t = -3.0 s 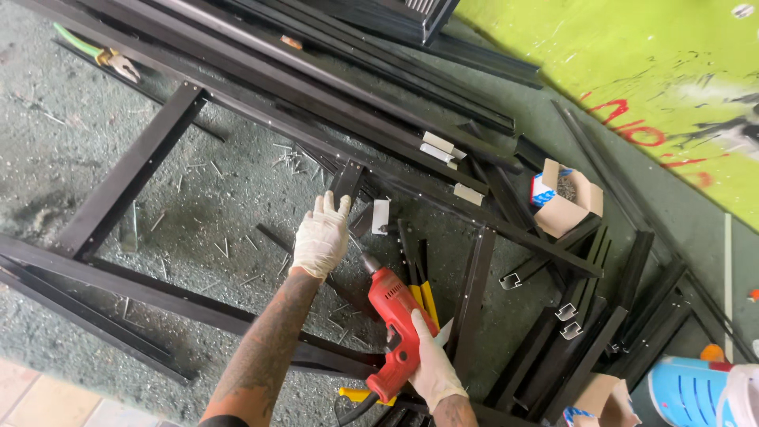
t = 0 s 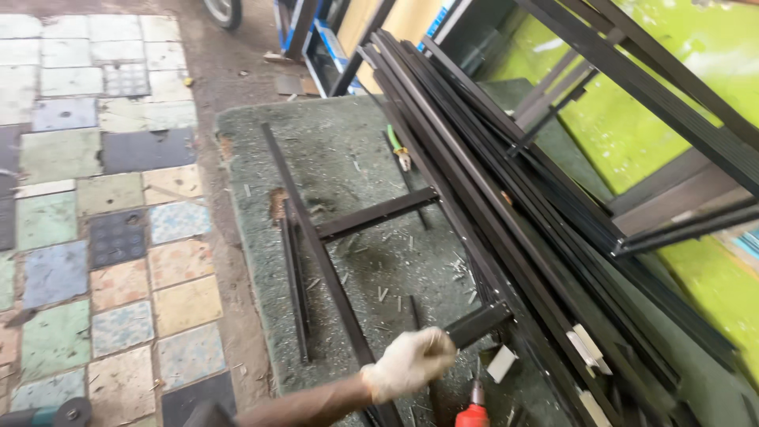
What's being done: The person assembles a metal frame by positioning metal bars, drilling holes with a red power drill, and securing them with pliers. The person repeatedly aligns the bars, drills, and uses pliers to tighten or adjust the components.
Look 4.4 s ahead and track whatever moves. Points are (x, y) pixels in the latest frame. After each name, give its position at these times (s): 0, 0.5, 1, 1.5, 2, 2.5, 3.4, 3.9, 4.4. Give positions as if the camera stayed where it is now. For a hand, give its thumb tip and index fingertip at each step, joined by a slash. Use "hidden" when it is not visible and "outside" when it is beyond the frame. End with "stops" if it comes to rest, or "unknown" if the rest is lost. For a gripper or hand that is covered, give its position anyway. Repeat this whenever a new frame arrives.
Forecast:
yellow-handled rivet pliers: hidden hidden outside outside outside outside (501, 377) (508, 382) (503, 377)
left hand: (448, 362)/(452, 361) outside/(428, 404) (429, 418)/(448, 412) (446, 420)/(466, 420) outside (486, 405)/(498, 403) (483, 335)/(482, 309) (480, 335)/(478, 308) (476, 334)/(475, 307)

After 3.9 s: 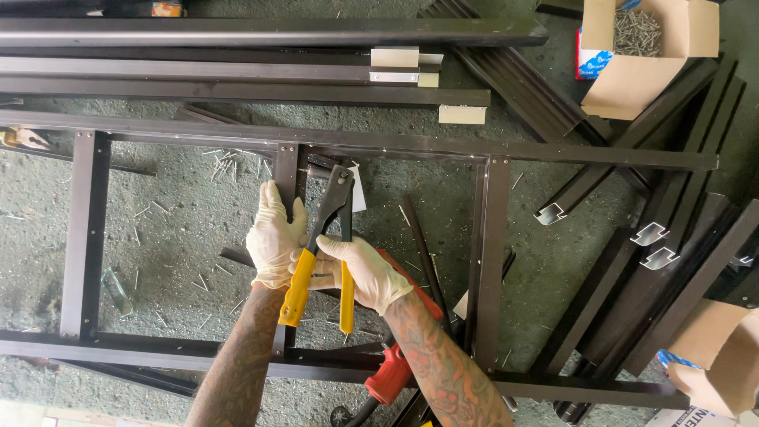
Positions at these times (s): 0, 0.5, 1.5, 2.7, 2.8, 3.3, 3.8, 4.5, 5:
yellow-handled rivet pliers: (326, 247) (323, 243) (330, 234) (329, 235) (327, 234) (305, 247) (325, 239) (302, 244) (309, 241)
right hand: (312, 236)/(298, 244) (306, 230)/(295, 245) (362, 218)/(356, 244) (366, 221)/(356, 231) (354, 218)/(340, 233) (290, 232)/(286, 244) (326, 220)/(328, 223) (304, 219)/(280, 246) (319, 220)/(329, 220)

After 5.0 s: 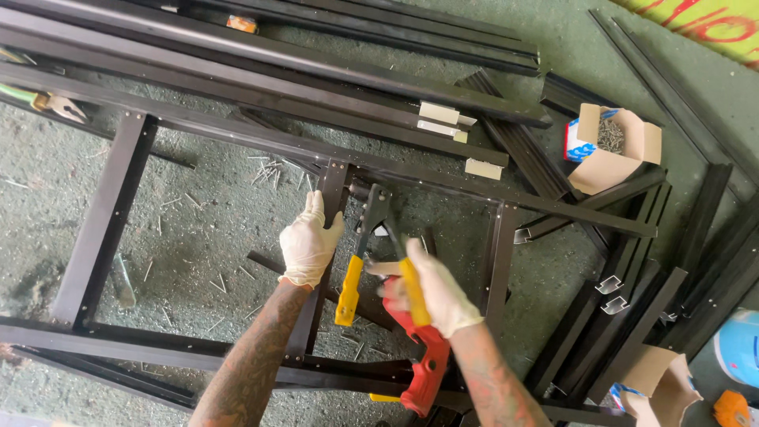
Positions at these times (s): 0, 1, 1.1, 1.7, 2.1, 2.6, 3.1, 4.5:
red power drill: (423, 338) (423, 338) (423, 338) (423, 338) (423, 338) (423, 338) (420, 324) (423, 319)
yellow-handled rivet pliers: (377, 249) (358, 254) (362, 245) (416, 378) (406, 407) (261, 319) (226, 253) (223, 270)
left hand: (337, 216)/(318, 190) (339, 216)/(318, 190) (339, 218)/(318, 191) (397, 425)/(397, 407) outside (288, 347)/(274, 337) (266, 287)/(221, 254) (324, 319)/(312, 298)
right hand: (402, 231)/(389, 234) (349, 241)/(340, 261) (351, 239)/(346, 260) outside/(392, 398) outside (434, 382)/(449, 359) (420, 319)/(433, 326) (312, 354)/(317, 351)

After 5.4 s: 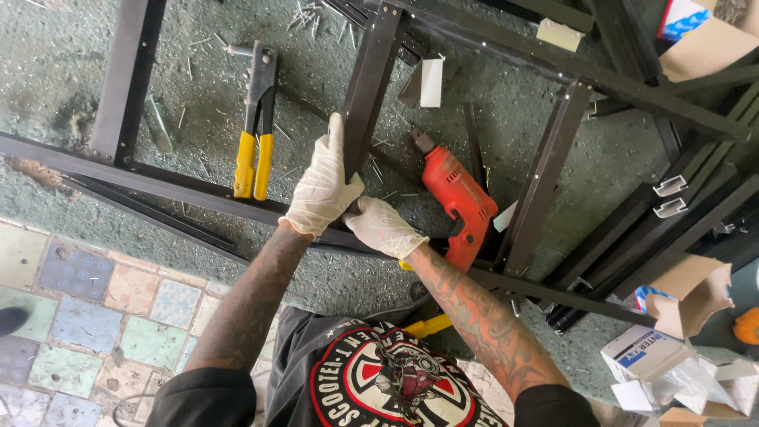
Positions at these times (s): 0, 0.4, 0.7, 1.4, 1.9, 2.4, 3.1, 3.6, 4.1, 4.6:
red power drill: (459, 196) (459, 196) (459, 196) (459, 196) (459, 196) (457, 195) (490, 264) (463, 254) (458, 249) (456, 249)
left hand: (349, 179)/(331, 115) (354, 166)/(342, 125) (353, 169)/(340, 126) (357, 168)/(338, 126) (356, 170)/(339, 128) (360, 168)/(342, 126) stops
right hand: (343, 214)/(348, 218) (346, 218)/(352, 216) (344, 222)/(351, 222) (344, 225)/(351, 232) (484, 231)/(489, 236) (482, 181)/(468, 191) (506, 275)/(493, 262) (474, 259)/(460, 248) (470, 255)/(454, 244) (468, 254)/(453, 245)

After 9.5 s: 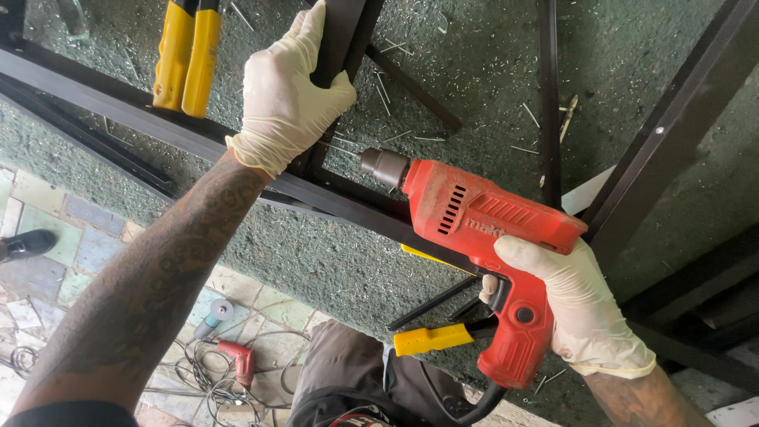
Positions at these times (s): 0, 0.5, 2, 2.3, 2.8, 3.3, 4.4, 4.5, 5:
red power drill: (493, 231) (491, 234) (516, 127) stops
yellow-handled rivet pliers: (190, 28) (190, 28) (190, 28) (190, 28) (190, 28) outside (22, 97) (3, 112) outside
left hand: (342, 78)/(318, 1) (342, 80)/(319, 2) (341, 77)/outside (343, 79)/outside (346, 81)/outside (191, 14)/outside unknown
right hand: (505, 242)/(490, 227) (500, 243)/(486, 227) (332, 170)/(342, 160) (313, 164)/(322, 172) (305, 162)/(324, 159) (354, 126)/(359, 100) outside outside (232, 112)/(223, 123)

